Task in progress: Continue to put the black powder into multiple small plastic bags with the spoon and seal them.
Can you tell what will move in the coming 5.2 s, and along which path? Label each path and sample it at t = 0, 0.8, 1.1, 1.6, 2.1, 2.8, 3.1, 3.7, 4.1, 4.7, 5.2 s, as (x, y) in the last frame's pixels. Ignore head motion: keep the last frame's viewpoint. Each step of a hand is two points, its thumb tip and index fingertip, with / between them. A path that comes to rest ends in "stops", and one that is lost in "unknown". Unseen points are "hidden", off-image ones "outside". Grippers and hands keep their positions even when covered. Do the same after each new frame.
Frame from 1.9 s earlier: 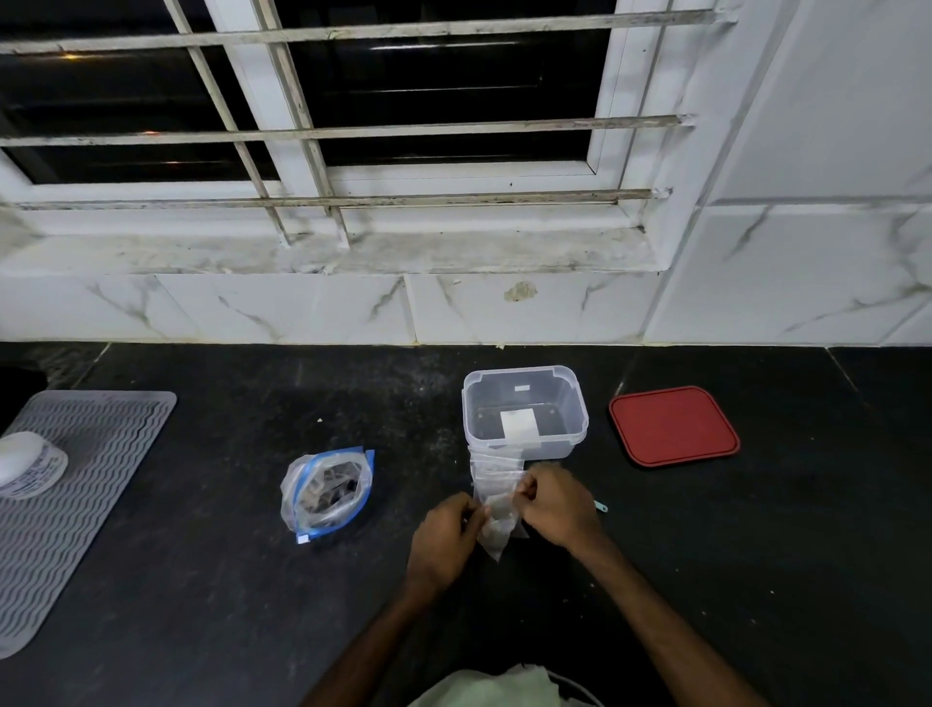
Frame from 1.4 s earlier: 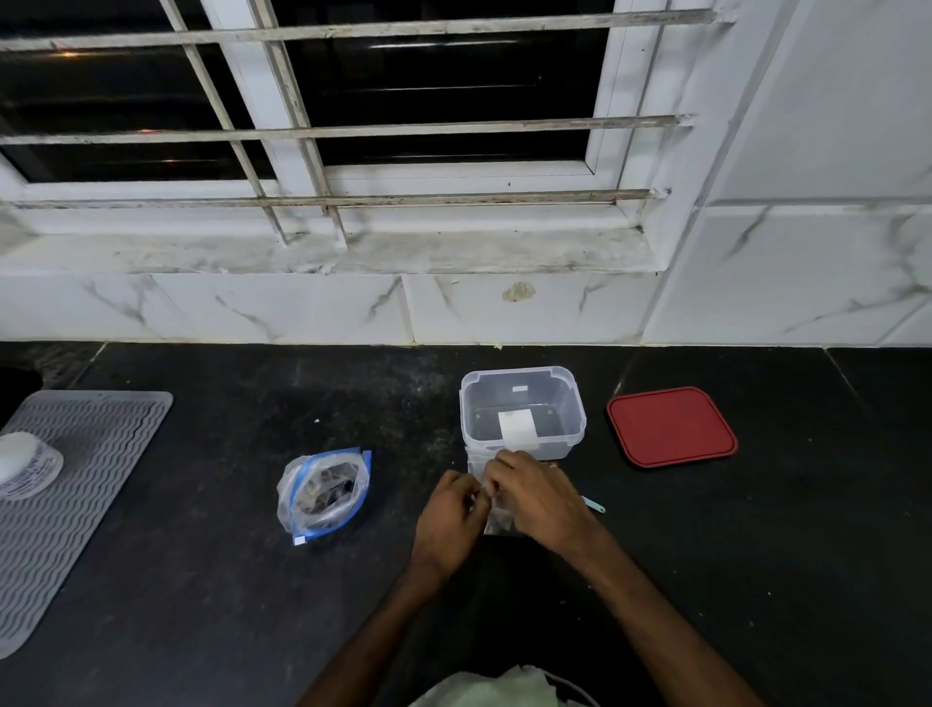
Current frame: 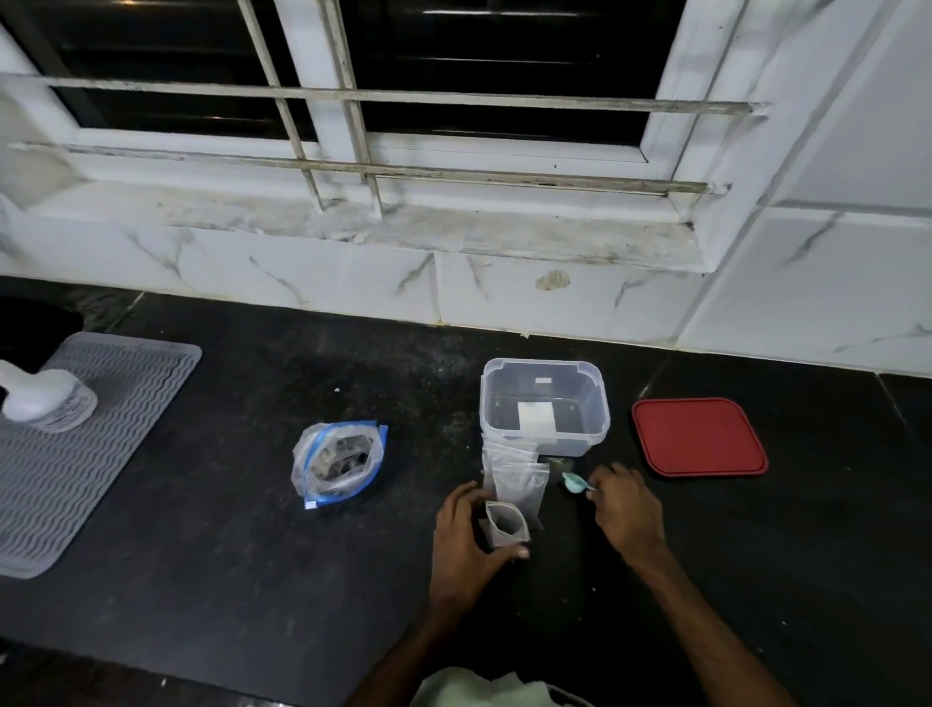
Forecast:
large zip bag with blue seal: (338, 462) (331, 459) (317, 463) (328, 458) (319, 459) (316, 461) (321, 458) (327, 456) (325, 457) (321, 441) (338, 435)
light blue plastic spoon: (581, 485) (308, 455) (304, 477) (311, 459) (299, 454) (297, 456) (309, 459) (300, 460) (303, 464) (326, 437) (340, 440)
left hand: (528, 558)/(495, 498) (316, 467)/(300, 466) (297, 464)/(283, 455) (302, 456)/(306, 455) (295, 449)/(301, 447) (288, 454)/(296, 440) (299, 452)/(286, 442) (305, 459)/(305, 438) (294, 449)/(298, 431) (322, 439)/(279, 425) (321, 457)/(318, 457)
right hand: (595, 489)/(596, 485) (340, 470)/(346, 455) (339, 478)/(348, 463) (348, 463)/(356, 456) (335, 465)/(342, 454) (340, 470)/(337, 447) (348, 475)/(344, 456) (339, 480)/(335, 454) (343, 478)/(345, 463) (355, 453)/(359, 431) (366, 455)/(367, 448)

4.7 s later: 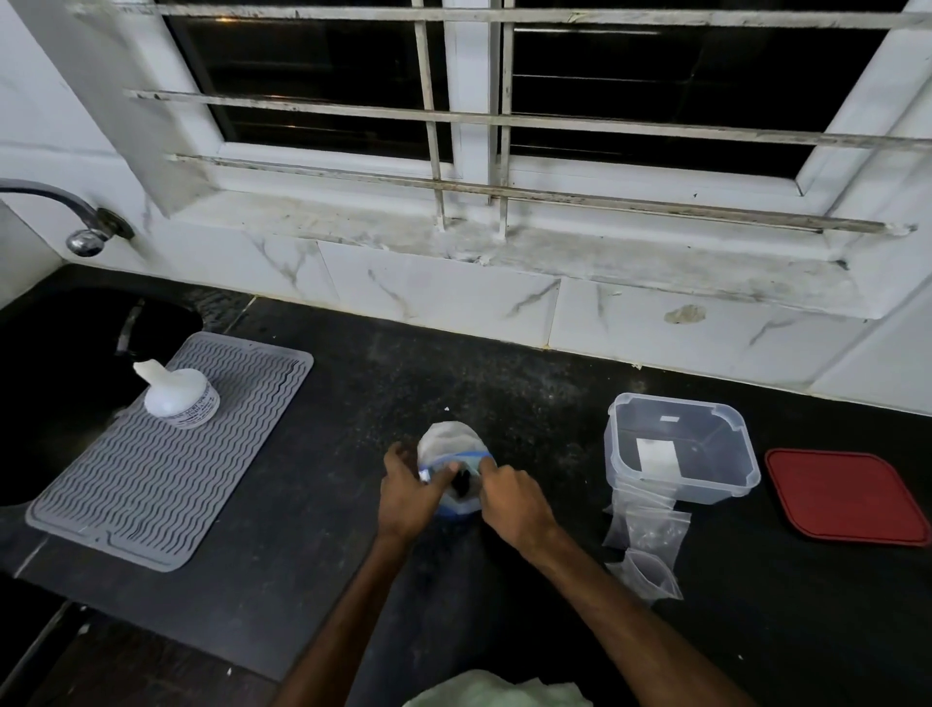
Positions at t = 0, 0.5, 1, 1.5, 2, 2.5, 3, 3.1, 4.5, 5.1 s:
large zip bag with blue seal: (453, 466) (463, 460) (458, 469) (453, 485) (451, 496) (451, 496) (451, 496) (451, 496) (449, 482) (457, 486)
light blue plastic spoon: (473, 466) (479, 470) (484, 480) (539, 485) (682, 551) (691, 580) (700, 587) (697, 585) (477, 478) (471, 475)
left hand: (459, 466)/(409, 445) (448, 481)/(444, 480) (435, 488)/(435, 484) (453, 509)/(415, 502) (677, 625)/(606, 547) (686, 598)/(651, 564) (691, 602)/(654, 565) (688, 600)/(651, 562) (415, 506)/(415, 509) (445, 486)/(427, 461)
right hand: (486, 482)/(486, 458) (492, 484)/(489, 475) (493, 491)/(486, 504) (551, 497)/(542, 505) (696, 564)/(691, 579) (705, 586)/(697, 580) (707, 598)/(698, 580) (709, 591)/(702, 584) (493, 482)/(488, 475) (477, 513)/(479, 484)

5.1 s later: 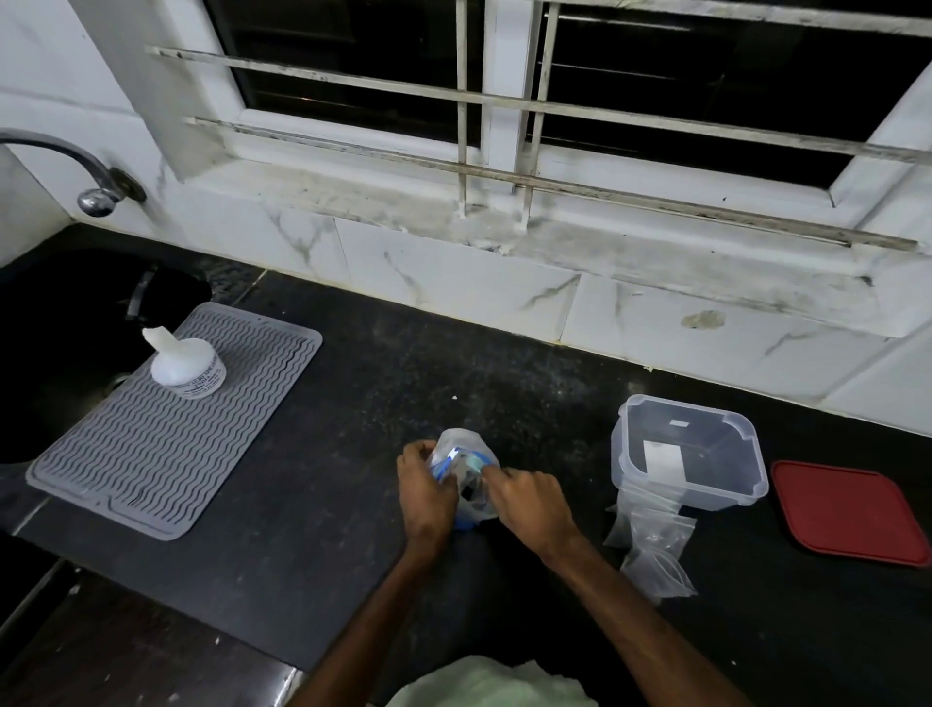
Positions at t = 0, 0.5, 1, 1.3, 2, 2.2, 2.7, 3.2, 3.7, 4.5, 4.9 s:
large zip bag with blue seal: (465, 475) (463, 472) (463, 474) (470, 468) (481, 467) (480, 462) (480, 461) (476, 458) (469, 456) (507, 464) (521, 483)
light blue plastic spoon: (478, 465) (470, 472) (480, 457) (482, 470) (501, 472) (501, 471) (499, 478) (509, 472) (503, 472) (576, 455) (693, 529)
left hand: (452, 474)/(436, 448) (448, 476)/(429, 448) (450, 461)/(434, 444) (463, 465)/(435, 444) (459, 473)/(467, 478) (461, 462)/(475, 464) (479, 444)/(458, 449) (449, 445)/(446, 453) (440, 442)/(449, 444) (483, 448)/(469, 452) (506, 458)/(479, 441)
right hand: (482, 503)/(485, 475) (479, 489)/(481, 485) (486, 465)/(486, 459) (492, 482)/(491, 475) (507, 480)/(506, 475) (503, 480)/(504, 478) (495, 490)/(495, 498) (516, 475)/(519, 481) (505, 478)/(498, 479) (577, 465)/(565, 475) (695, 533)/(685, 544)

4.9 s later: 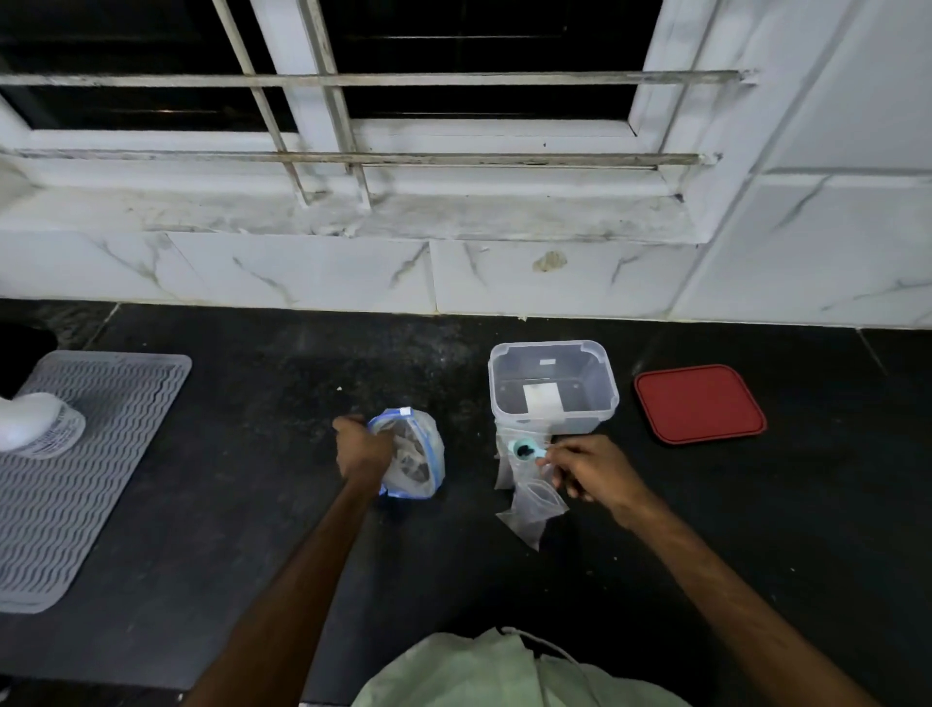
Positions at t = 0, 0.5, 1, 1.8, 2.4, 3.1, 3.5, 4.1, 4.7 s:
light blue plastic spoon: (533, 452) (555, 477) (565, 494) (579, 476) (614, 468) (646, 478) stops
small clear plastic bag: (533, 510) (533, 510) (543, 514) (537, 515) (523, 467) (532, 442) (533, 430) (549, 415) (532, 425)
left hand: (387, 434)/(360, 424) (410, 435)/(371, 420) (536, 524)/(526, 491) (522, 509)/(517, 502) (501, 459)/(498, 458) (510, 435)/(507, 433) (507, 426)/(507, 424) (521, 456)/(515, 464) (509, 423)/(507, 420)
right hand: (548, 456)/(541, 467) (565, 479)/(564, 494) (572, 490)/(572, 504) (583, 479)/(577, 470) (616, 474)/(613, 471) (558, 426)/(560, 422) (563, 413)/(564, 417) (588, 402)/(582, 408) (561, 414)/(559, 403)

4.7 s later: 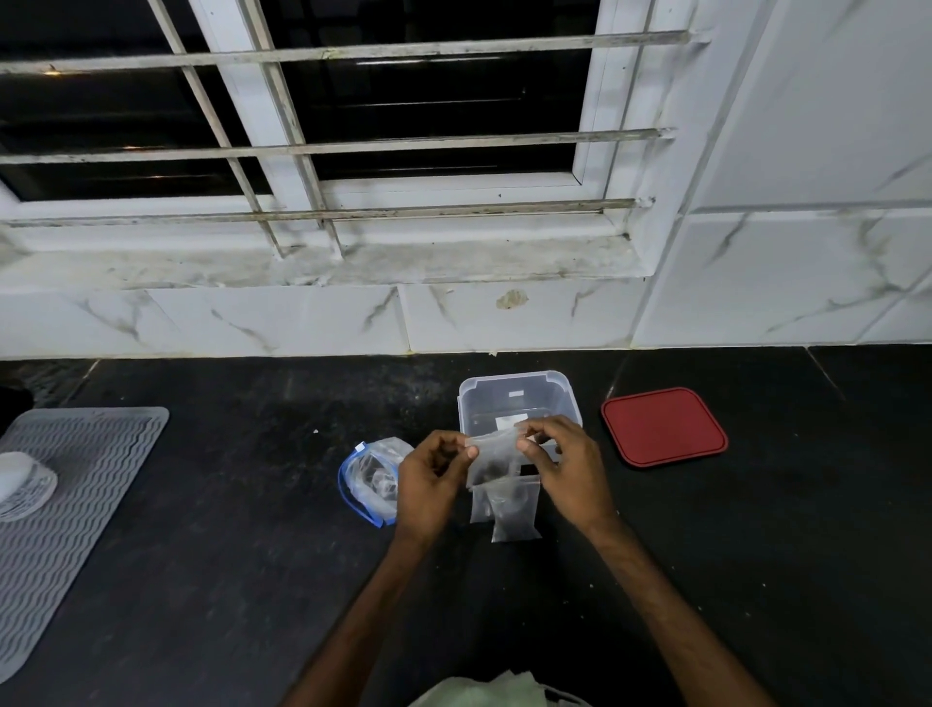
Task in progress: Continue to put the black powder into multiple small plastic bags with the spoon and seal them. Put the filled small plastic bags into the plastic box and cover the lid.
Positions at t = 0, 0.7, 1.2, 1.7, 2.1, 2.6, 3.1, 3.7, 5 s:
small clear plastic bag: (497, 453) (496, 470) (501, 467) (518, 385) (479, 417) (487, 422) (500, 433) stops
small clear plastic bag: (514, 510) (514, 510) (514, 510) (514, 510) (514, 510) (514, 510) (515, 508) (524, 391) (488, 436)
left hand: (473, 453)/(471, 450) (484, 457)/(483, 462) (487, 446)/(487, 449) (462, 409)/(446, 380) (437, 443)/(430, 406) (468, 442)/(476, 427) (476, 441)/(484, 444) (480, 439)/(471, 410) (485, 435)/(484, 412)
right hand: (522, 441)/(519, 431) (503, 450)/(503, 450) (507, 441)/(509, 442) (526, 368)/(530, 371) (493, 423)/(489, 419) (494, 426)/(493, 419) (529, 490)/(522, 474) (534, 379)/(530, 381) (509, 446)/(493, 430)

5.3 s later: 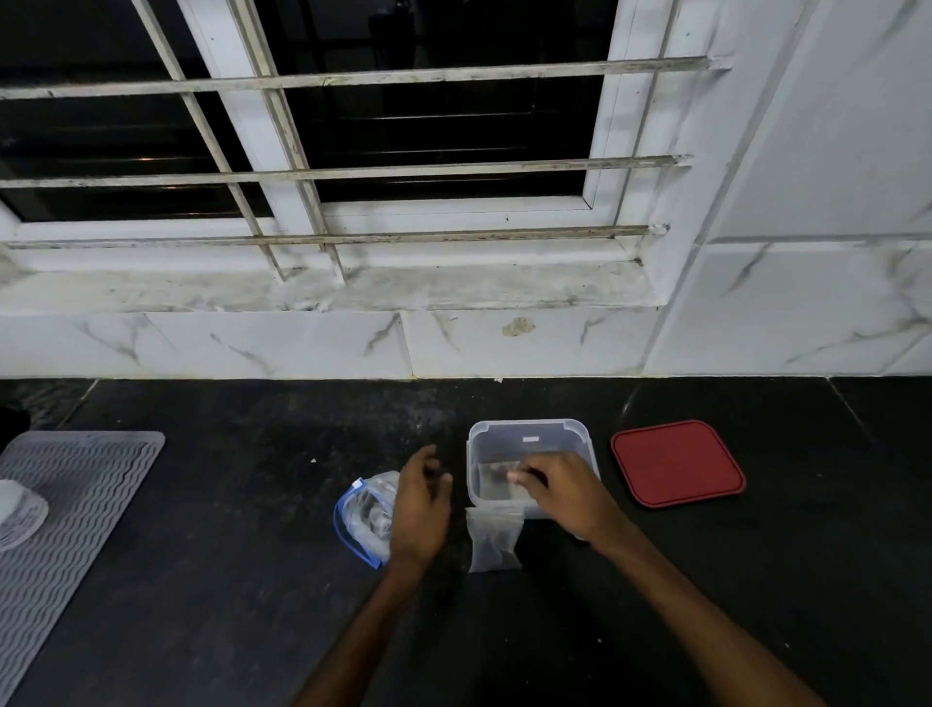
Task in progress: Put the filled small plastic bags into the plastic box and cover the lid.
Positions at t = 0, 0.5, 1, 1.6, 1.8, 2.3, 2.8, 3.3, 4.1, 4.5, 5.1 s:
red plastic lid: (677, 464) (677, 464) (677, 464) (677, 464) (677, 464) (677, 464) (677, 464) (684, 460) (624, 403) (545, 473) (539, 473)
clear plastic box: (532, 466) (532, 466) (532, 466) (532, 466) (532, 466) (532, 466) (532, 466) (546, 479) (540, 482) (539, 498) (532, 501)
small clear plastic bag: (494, 541) (493, 559) (538, 492) (535, 481) (537, 481) (556, 485) (556, 485) (556, 485) (556, 485) hidden hidden
small clear plastic bag: hidden (485, 529) (498, 522) (508, 531) (507, 537) (517, 446) (525, 486) (534, 495) (534, 495) hidden hidden
left hand: (445, 478)/(434, 450) (473, 551)/(460, 499) (499, 542)/(483, 474) (501, 539)/(512, 502) (501, 539)/(509, 512) (502, 431)/(496, 403) (482, 458)/(469, 428) (505, 462)/(495, 423) (495, 459)/(480, 441) (500, 479)/(477, 447) (481, 472)/(470, 444)
right hand: (512, 473)/(518, 483) (512, 540)/(519, 521) (551, 468)/(546, 465) (563, 495)/(566, 500) (545, 474)/(537, 473) (526, 430)/(524, 434) (537, 467)/(532, 466) (641, 498)/(646, 461) (689, 437)/(701, 410) (599, 485)/(609, 462) (561, 487)/(594, 457)

